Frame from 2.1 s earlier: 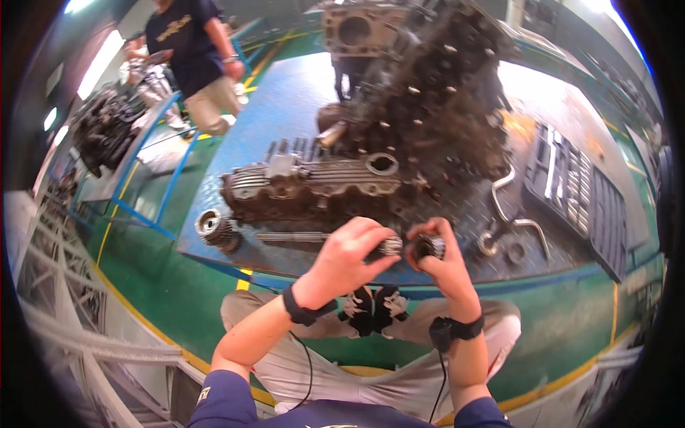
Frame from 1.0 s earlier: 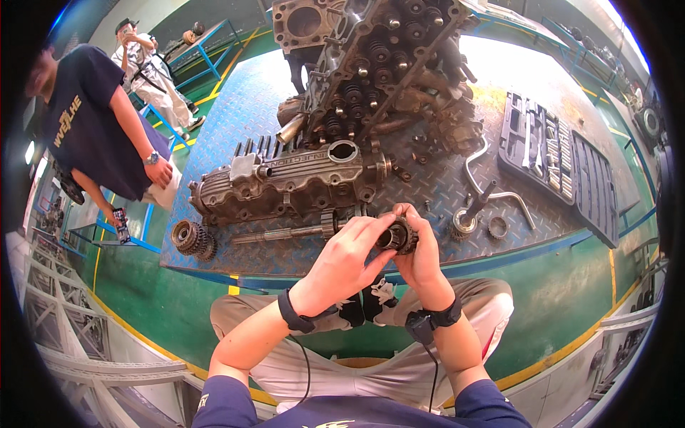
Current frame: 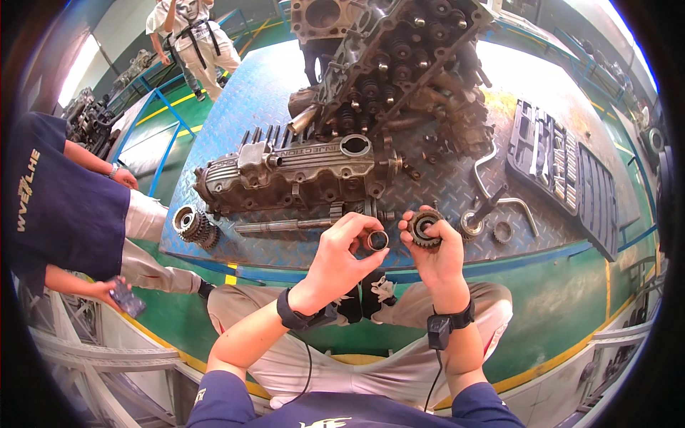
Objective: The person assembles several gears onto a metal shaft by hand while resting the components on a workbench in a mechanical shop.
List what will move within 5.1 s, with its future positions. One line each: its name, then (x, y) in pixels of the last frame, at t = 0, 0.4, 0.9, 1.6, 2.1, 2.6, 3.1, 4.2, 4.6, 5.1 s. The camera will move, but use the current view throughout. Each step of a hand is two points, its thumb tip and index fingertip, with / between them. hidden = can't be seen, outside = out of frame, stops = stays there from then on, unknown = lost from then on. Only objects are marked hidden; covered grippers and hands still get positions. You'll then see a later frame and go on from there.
small cylindrical needle bearing: (377, 241) (382, 241) (386, 241) (390, 245) (413, 251) (409, 250) (409, 249) (323, 239) (248, 258) (184, 219)
dark splined gear hub: (426, 228) (420, 238) (413, 238) (411, 237) (424, 246) (422, 250) (423, 247) (440, 247) (442, 249) (435, 248)
left hand: (383, 247)/(378, 225) (385, 248)/(377, 227) (390, 251)/(387, 222) (392, 253)/(393, 228) (411, 261)/(416, 234) (406, 261)/(422, 231) (405, 260)/(417, 237) (320, 246)/(319, 230) (249, 262)/(243, 248) (186, 216)/(179, 199)
right hand: (426, 226)/(418, 206) (420, 231)/(410, 213) (415, 234)/(411, 213) (425, 225)/(409, 215) (436, 219)/(406, 217) (434, 222)/(401, 219) (437, 220)/(405, 218) (437, 218)/(444, 226) (437, 221)/(448, 226) (428, 223)/(437, 227)

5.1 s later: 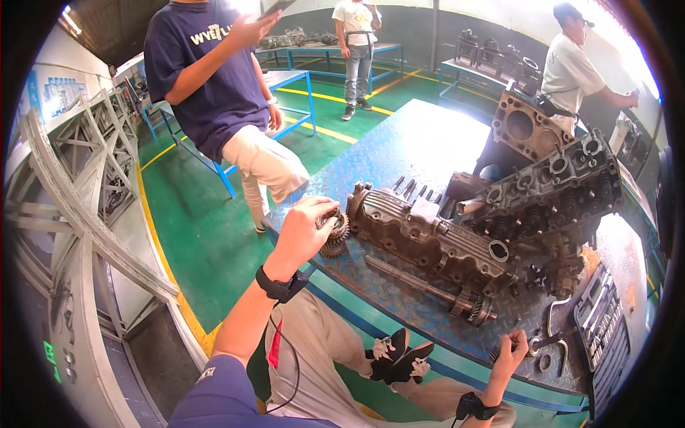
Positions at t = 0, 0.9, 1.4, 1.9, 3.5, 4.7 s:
dark splined gear hub: (498, 354) (501, 339) (502, 335) (495, 338) (506, 328) (492, 318)
left hand: (332, 218)/(336, 199) (324, 223)/(335, 200) (447, 337)/(470, 312) (490, 350)/(503, 318) (398, 309)/(417, 276) (424, 315)/(450, 286)
right hand: (504, 333)/(508, 339) (510, 328)/(509, 322) (504, 334)/(517, 323) (498, 340)/(509, 327) (493, 328)/(500, 318) (474, 326)/(488, 301)

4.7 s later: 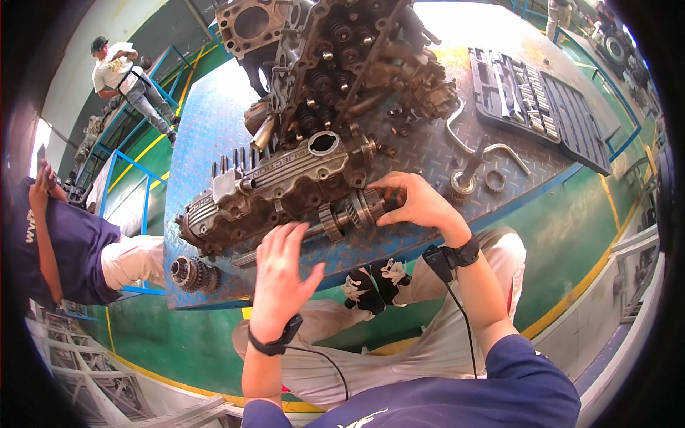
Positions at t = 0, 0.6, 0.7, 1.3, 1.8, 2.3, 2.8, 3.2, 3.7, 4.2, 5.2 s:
dark splined gear hub: (390, 198) (376, 200) (374, 201) (369, 198) (391, 199) (373, 205) stops
short input shaft with bearing and gear: (469, 172) (469, 172) (469, 172) (469, 172) (469, 172) (469, 172) (455, 173) (470, 174) (462, 163) (415, 175) (408, 183)
left hand: (317, 262)/(305, 222) (353, 229)/(350, 188) (353, 230)/(349, 188) (352, 226)/(347, 185) (373, 227)/(389, 189) (363, 226)/(375, 191) (360, 227)/(373, 191) (363, 227)/(374, 188) (365, 224)/(376, 187) (368, 224)/(377, 175) (302, 249)/(294, 207)
right hand: (379, 221)/(371, 186) (371, 220)/(369, 193) (372, 222)/(365, 190) (368, 217)/(361, 183) (379, 219)/(376, 182) (473, 171)/(486, 144) (445, 199)/(453, 175) (452, 193)/(462, 177) (442, 165)/(440, 158) (390, 180)/(393, 175) (386, 182)/(385, 183)

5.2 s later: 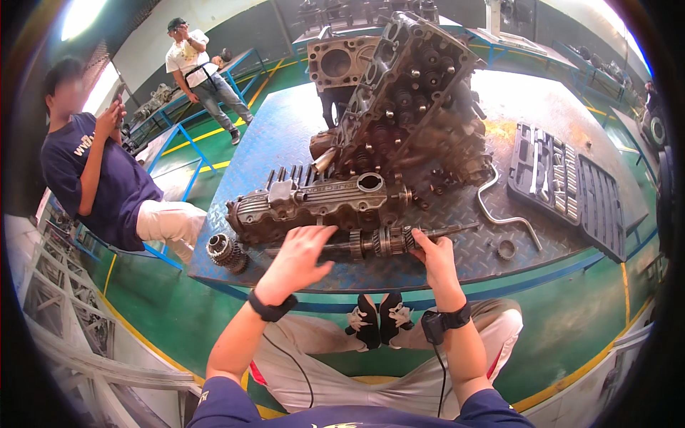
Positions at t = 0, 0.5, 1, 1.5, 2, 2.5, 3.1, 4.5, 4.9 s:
dark splined gear hub: (395, 241) (395, 241) (395, 242) (400, 236) (404, 200) (368, 185) (330, 165) (297, 165) (302, 167)
long steel shaft with gears: (337, 247) (337, 248) (341, 252) (344, 250) (357, 235) (348, 226) (327, 214) (303, 216) (306, 220)
short input shaft with bearing and gear: (431, 234) (430, 235) (429, 235) (437, 226) (457, 167) (396, 116) (317, 98) (273, 104) (279, 106)
left hand: (327, 262)/(333, 226) (343, 260)/(343, 237) (344, 256)/(343, 244) (344, 257)/(345, 242) (364, 236)/(364, 221) (372, 219)/(371, 209) (355, 217)/(351, 200) (336, 219)/(334, 201) (340, 223)/(340, 209)
right hand: (413, 229)/(412, 230) (418, 228)/(413, 232) (417, 228)/(413, 229) (418, 232)/(422, 217) (422, 189)/(436, 166) (367, 158)/(413, 146) (304, 137)/(338, 124) (268, 149)/(275, 116) (278, 153)/(280, 113)

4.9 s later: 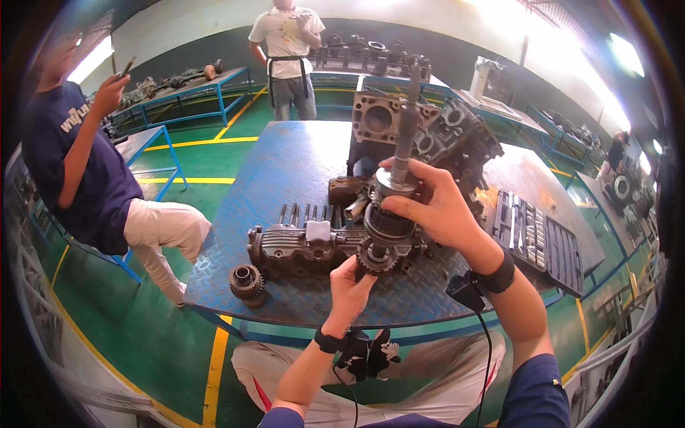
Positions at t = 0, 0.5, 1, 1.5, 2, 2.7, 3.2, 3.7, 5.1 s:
short input shaft with bearing and gear: (400, 166) (406, 171) (411, 174) (411, 177) (413, 177) (417, 175) (415, 175) (410, 177) (408, 177)
right hand: (384, 205)/(381, 167) (389, 209)/(385, 169) (391, 213)/(387, 169) (392, 217)/(387, 171) (393, 215)/(390, 170) (395, 212)/(394, 166) (394, 208)/(393, 166) (389, 210)/(388, 167) (385, 215)/(385, 172)

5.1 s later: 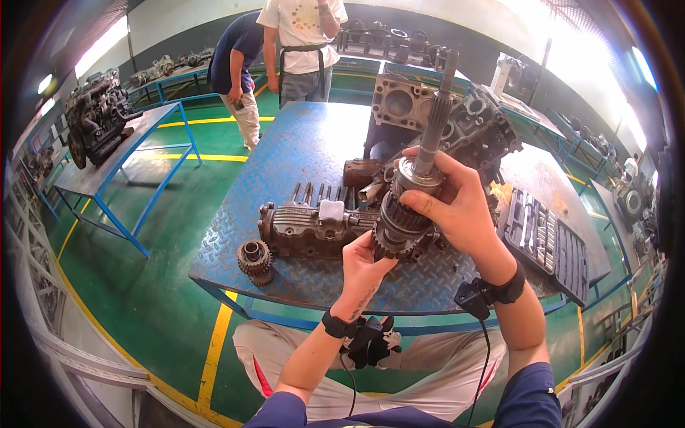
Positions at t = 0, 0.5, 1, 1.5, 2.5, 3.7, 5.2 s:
dark splined gear hub: (407, 213) (401, 215) (382, 232) (394, 243) (460, 255) (439, 272) (428, 278)
long steel shaft with gears: (385, 247) (381, 248) (375, 254) (391, 257) (431, 270) (407, 277) (394, 279)
short input shaft with bearing and gear: (426, 158) (419, 162) (402, 165) (432, 180) (507, 237) (468, 264) (455, 275)
left hand: (398, 251)/(396, 230) (392, 253)/(389, 231) (377, 255)/(369, 234) (385, 259)/(378, 234) (428, 277)/(429, 263) (408, 285)/(413, 276) (392, 286)/(393, 274)
right hand: (401, 195)/(403, 152) (395, 201)/(396, 153) (385, 206)/(395, 165) (416, 219)/(428, 172) (495, 247)/(493, 216) (461, 263)/(460, 251) (444, 269)/(448, 264)

